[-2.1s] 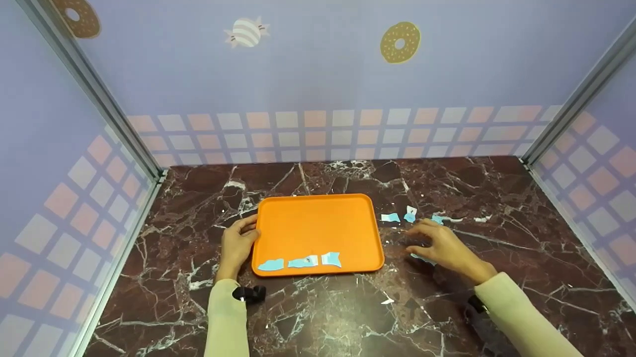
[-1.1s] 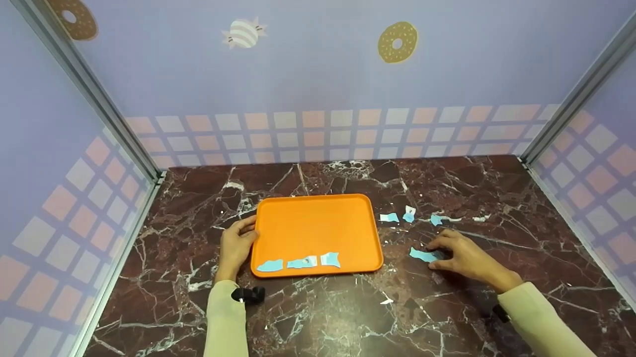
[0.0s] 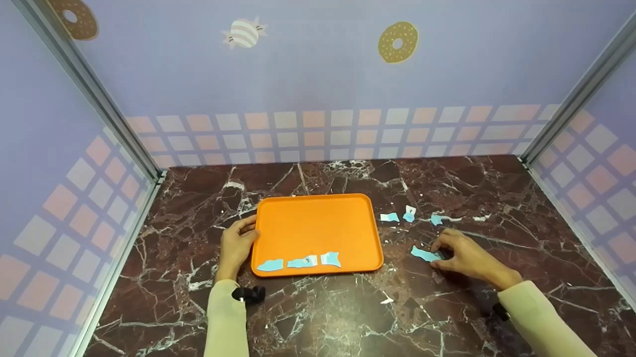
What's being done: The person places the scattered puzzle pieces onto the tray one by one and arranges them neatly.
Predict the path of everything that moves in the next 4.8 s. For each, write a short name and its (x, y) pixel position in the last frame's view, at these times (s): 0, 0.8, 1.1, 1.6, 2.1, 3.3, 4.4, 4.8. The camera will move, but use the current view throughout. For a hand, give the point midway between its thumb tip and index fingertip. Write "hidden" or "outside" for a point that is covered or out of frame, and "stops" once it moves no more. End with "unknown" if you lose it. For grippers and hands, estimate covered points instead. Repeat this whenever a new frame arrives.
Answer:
long light blue paper puzzle piece: (426, 255) (420, 251) (413, 249) (401, 247) (390, 248) (370, 252) (358, 258) (358, 258)
right hand: (427, 255) (420, 250) (414, 248) (403, 245) (392, 244) (372, 249) (360, 253) (360, 254)

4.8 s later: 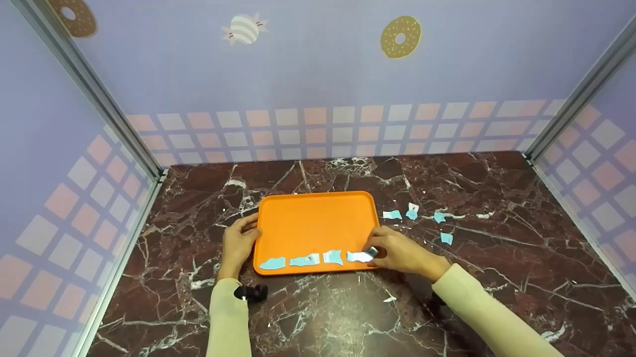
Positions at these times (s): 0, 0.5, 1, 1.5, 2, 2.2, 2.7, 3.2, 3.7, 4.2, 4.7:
right hand: (363, 252) (362, 253) (362, 253) (376, 242) (393, 235) (399, 234) (411, 232) (424, 229) (434, 228) (442, 233) (445, 235)

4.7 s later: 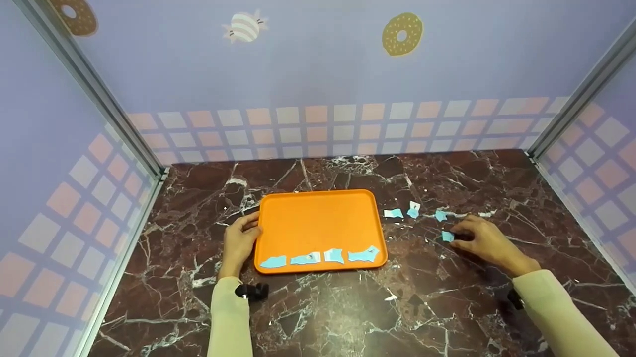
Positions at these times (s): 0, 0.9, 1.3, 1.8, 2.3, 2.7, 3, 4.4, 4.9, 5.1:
small square blue paper puzzle piece: (448, 236) (447, 236) (440, 235) (418, 232) (389, 228) (364, 230) (348, 233) (302, 241) (290, 243) (284, 244)
right hand: (447, 234) (448, 235) (441, 234) (419, 230) (390, 226) (365, 227) (349, 230) (303, 238) (291, 240) (286, 241)

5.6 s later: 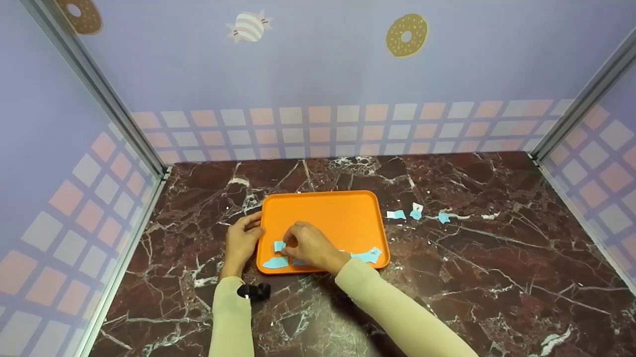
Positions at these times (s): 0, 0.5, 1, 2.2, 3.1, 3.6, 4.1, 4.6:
right hand: (280, 243) (273, 246) (275, 243) (340, 211) (399, 204) (399, 208) stops

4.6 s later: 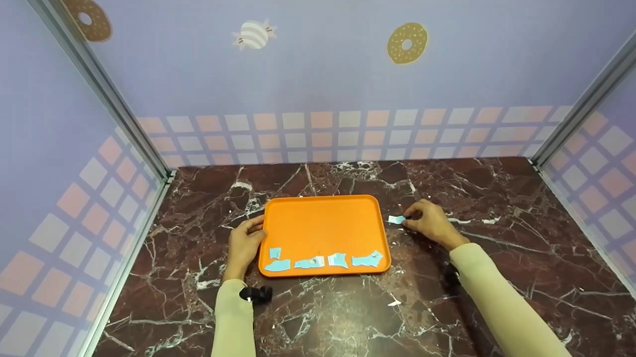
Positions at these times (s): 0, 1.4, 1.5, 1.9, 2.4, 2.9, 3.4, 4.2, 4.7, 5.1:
rectangular blue and white paper puzzle piece: (396, 219) (397, 215) (396, 214) (384, 215) (366, 218) (343, 225) (322, 229) (302, 239) (297, 246) (294, 250)
right hand: (401, 216) (403, 213) (402, 212) (388, 213) (370, 218) (347, 222) (327, 226) (308, 236) (301, 242) (299, 245)

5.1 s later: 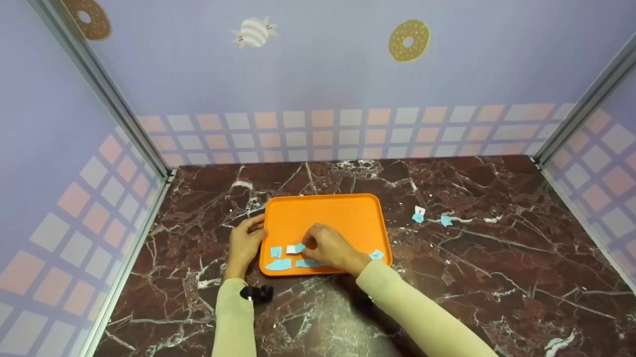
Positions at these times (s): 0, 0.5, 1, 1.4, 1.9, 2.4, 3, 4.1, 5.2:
right hand: (300, 244) (300, 245) (299, 247) (304, 241) (326, 226) (352, 213) (381, 207) (418, 205) (419, 217)

